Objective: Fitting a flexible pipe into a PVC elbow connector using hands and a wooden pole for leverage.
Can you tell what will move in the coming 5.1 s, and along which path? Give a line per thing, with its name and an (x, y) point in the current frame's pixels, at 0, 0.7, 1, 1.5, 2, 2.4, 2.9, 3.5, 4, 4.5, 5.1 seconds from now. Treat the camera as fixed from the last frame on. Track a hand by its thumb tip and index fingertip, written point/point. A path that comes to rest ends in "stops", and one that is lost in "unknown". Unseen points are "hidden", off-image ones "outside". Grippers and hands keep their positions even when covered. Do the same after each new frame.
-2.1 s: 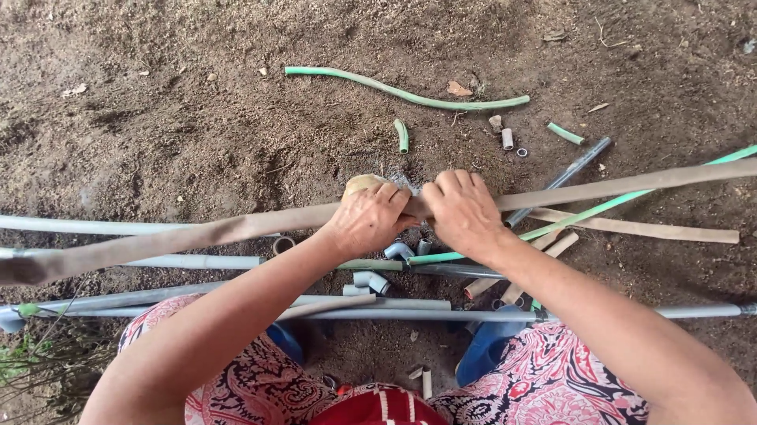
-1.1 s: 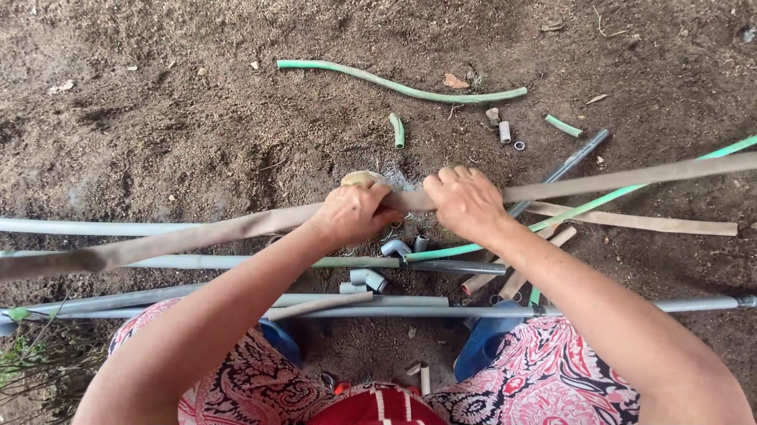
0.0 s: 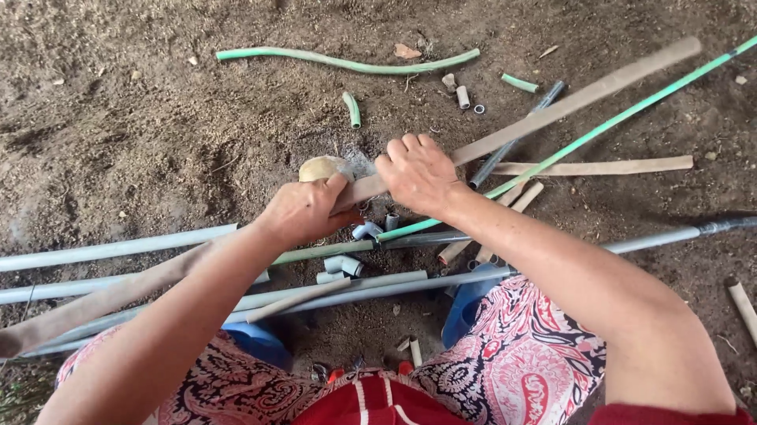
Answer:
long flattened tan hose: (177, 269) (180, 228) (192, 228) (245, 189) (260, 191) (252, 197) (251, 200) (173, 228) (130, 244) (151, 229) (114, 195)
thin tan hose: (574, 103) (536, 125) (513, 116) (450, 87) (479, 100) (462, 108) (466, 115) (467, 138) (443, 111) (459, 135) (446, 209)
short flat tan hose piece: (523, 202) (523, 202) (523, 202) (523, 202) (523, 202) (523, 202) (519, 217) (634, 116) (544, 213) (506, 237) (506, 237)
left hand: (353, 217)/(339, 188) (326, 207)/(316, 192) (320, 208)/(317, 188) (262, 202)/(245, 189) (268, 210)/(251, 206) (263, 214)/(254, 197) (267, 213)/(254, 206) (274, 217)/(262, 221) (253, 219)/(247, 219) (267, 221)/(251, 222) (236, 209)/(227, 213)
right hand: (388, 165)/(395, 171) (388, 177)/(394, 181) (379, 194)/(365, 164) (545, 188)/(544, 184) (461, 249)/(479, 237) (473, 251)/(495, 236) (488, 245)/(489, 243) (588, 179)/(595, 160) (532, 227)/(523, 232) (529, 183)/(552, 142) (509, 224)/(489, 213)

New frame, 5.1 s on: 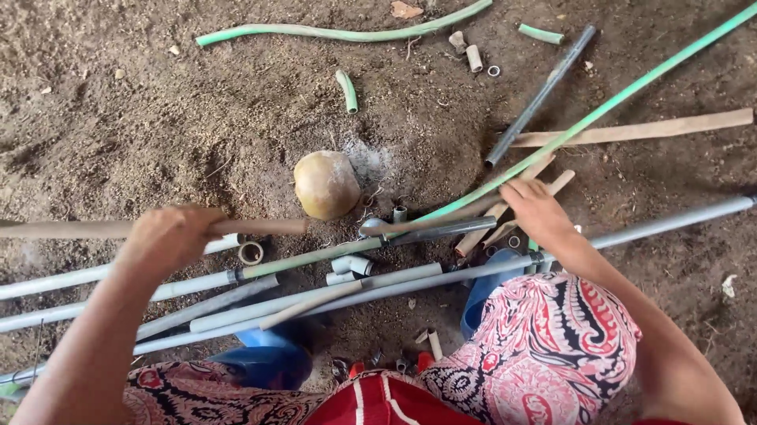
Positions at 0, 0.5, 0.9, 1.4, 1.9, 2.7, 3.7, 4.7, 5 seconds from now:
long flattened tan hose: (83, 230) (69, 290) (86, 247) (86, 262) (89, 263) (163, 250) (108, 328) (96, 333) (115, 324)
small blue PVC elbow: (373, 224) (373, 224) (373, 224) (373, 224) (356, 228) (397, 175) (392, 181) (388, 191) (388, 191)
left hand: (219, 223)/(211, 228) (218, 210)/(214, 207) (225, 219)/(233, 203) (232, 211)/(237, 198) (242, 220)/(242, 211) (311, 222)/(309, 197) (346, 220)/(351, 181) (349, 222)/(352, 180) (351, 213)/(350, 176)
right hand: (528, 203)/(504, 193) (485, 186)/(487, 174) (471, 168)/(475, 156) (390, 194)/(392, 189) (368, 234)/(365, 220) (406, 186)/(403, 141) (394, 163)/(397, 154) (388, 169)/(382, 160) (389, 171)/(378, 157)

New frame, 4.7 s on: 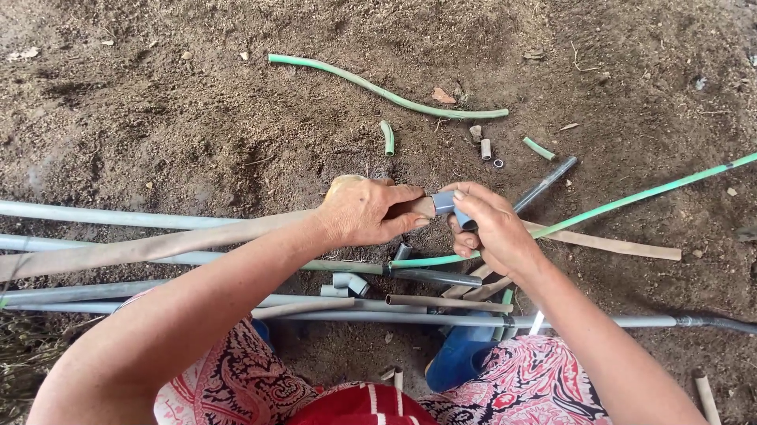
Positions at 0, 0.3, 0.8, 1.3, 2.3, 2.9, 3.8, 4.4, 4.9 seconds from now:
long flattened tan hose: (177, 243) (181, 246) (176, 273) (178, 270) (161, 278) (153, 285) (115, 306) (158, 270) (172, 213)
left hand: (422, 218)/(424, 192) (412, 217)/(413, 191) (414, 210)/(413, 186) (412, 218)/(416, 188) (415, 222)/(414, 197) (419, 229)/(427, 198) (421, 213)/(417, 191) (415, 215)/(415, 195) (403, 226)/(397, 201)
right hand: (458, 191)/(443, 187) (457, 193)/(441, 183) (452, 192)/(441, 185) (447, 196)/(440, 187) (448, 196)/(446, 186) (449, 202)/(447, 192) (450, 183)/(442, 177) (445, 188)/(437, 182) (442, 214)/(445, 201)

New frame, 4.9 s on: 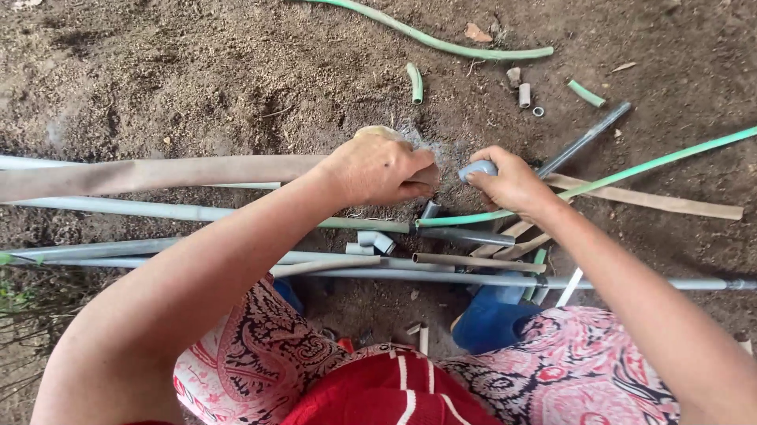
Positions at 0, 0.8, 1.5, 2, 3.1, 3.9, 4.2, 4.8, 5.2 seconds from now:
long flattened tan hose: (177, 172) (153, 184) (189, 175) (212, 181) (212, 210) (199, 222) (194, 223) (170, 241) (199, 228)
small blue PVC elbow: (478, 170) (411, 211) stops
larger pale gray PVC elbow: (375, 240) (373, 229) (374, 228) (552, 95) (540, 163) (537, 166) (550, 160) (570, 160) (546, 170)
left hand: (427, 190)/(422, 161) (394, 183)/(405, 146) (407, 176)/(418, 145) (402, 168)/(408, 146) (448, 193)/(451, 162) (452, 192)/(447, 170) (451, 188)/(448, 167) (453, 194)/(449, 183) (443, 186)/(444, 168)
right hand: (470, 177)/(473, 162) (381, 241)/(382, 232) (383, 246)/(379, 225) (536, 112)/(522, 83) (505, 182)/(511, 148) (495, 180)/(510, 148) (501, 177)/(519, 144) (510, 181)/(525, 149) (497, 189)/(517, 159)

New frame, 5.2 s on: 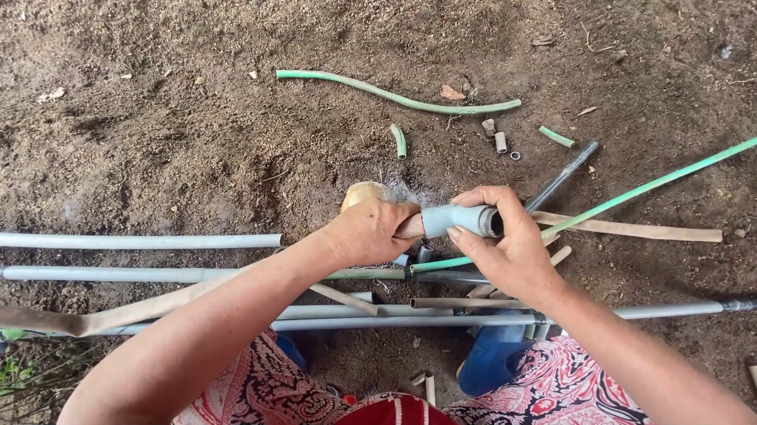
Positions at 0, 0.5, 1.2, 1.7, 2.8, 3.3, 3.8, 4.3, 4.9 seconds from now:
long flattened tan hose: (183, 296) (190, 286) (182, 303) (183, 306) (396, 218) (403, 194) (133, 359) (277, 268) (348, 188)
larger pale gray PVC elbow: (459, 221) (455, 227) (454, 225) (472, 209) (470, 210) (469, 219) (425, 255) (387, 286) (387, 286)
left hand: (412, 231)/(412, 214) (400, 233)/(404, 225) (406, 237)/(404, 227) (415, 242)/(409, 235) (422, 245)/(412, 205) (417, 203)/(415, 188) (425, 221)/(433, 207) (492, 229)/(479, 206) (315, 181)/(298, 172)
right hand: (454, 231)/(468, 202) (450, 236)/(462, 211) (443, 237)/(452, 210) (468, 214)/(471, 189) (477, 194)/(474, 181) (466, 191)/(465, 200) (450, 240)/(425, 246) (394, 248)/(377, 214) (490, 131)/(463, 141)

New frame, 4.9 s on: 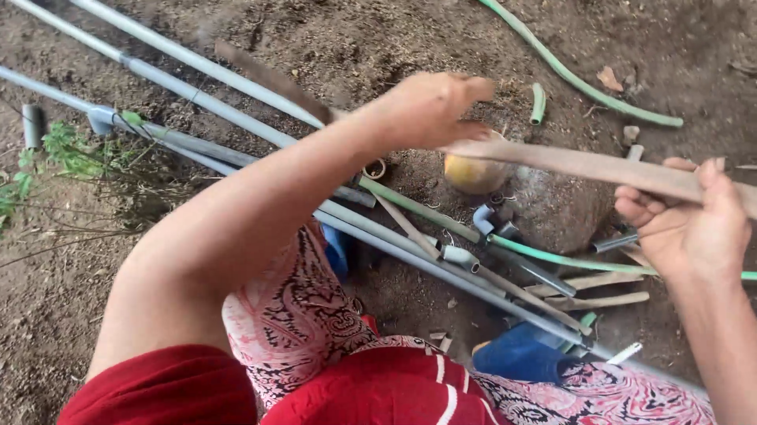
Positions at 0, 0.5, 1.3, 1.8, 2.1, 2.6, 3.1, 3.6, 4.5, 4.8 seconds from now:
long flattened tan hose: (497, 151) (445, 172) (499, 197) (495, 200) (482, 198) (468, 196) (461, 200) (446, 201) (424, 196) (424, 196)
gray pipe with elbow end: (213, 150) (213, 150) (213, 150) (234, 167) (228, 169) (224, 165) (222, 156) (225, 87) (668, 81) (686, 125)
left hand: (487, 128)/(473, 109) (458, 164)/(461, 134) (332, 202)/(318, 197) (308, 197)/(303, 193) (305, 191)/(302, 193) (306, 190)/(305, 197) (363, 177)/(362, 160) (356, 144)/(353, 130) (586, 308)/(598, 314) (553, 88)/(648, 68)
right hand: (717, 167)/(673, 162) (631, 174)/(577, 184) (661, 246)/(660, 217) (624, 255)/(618, 227) (622, 258)/(614, 226) (609, 267)/(604, 235) (602, 268)/(594, 236) (576, 265)/(563, 234) (577, 205)/(587, 192) (644, 226)/(659, 224)

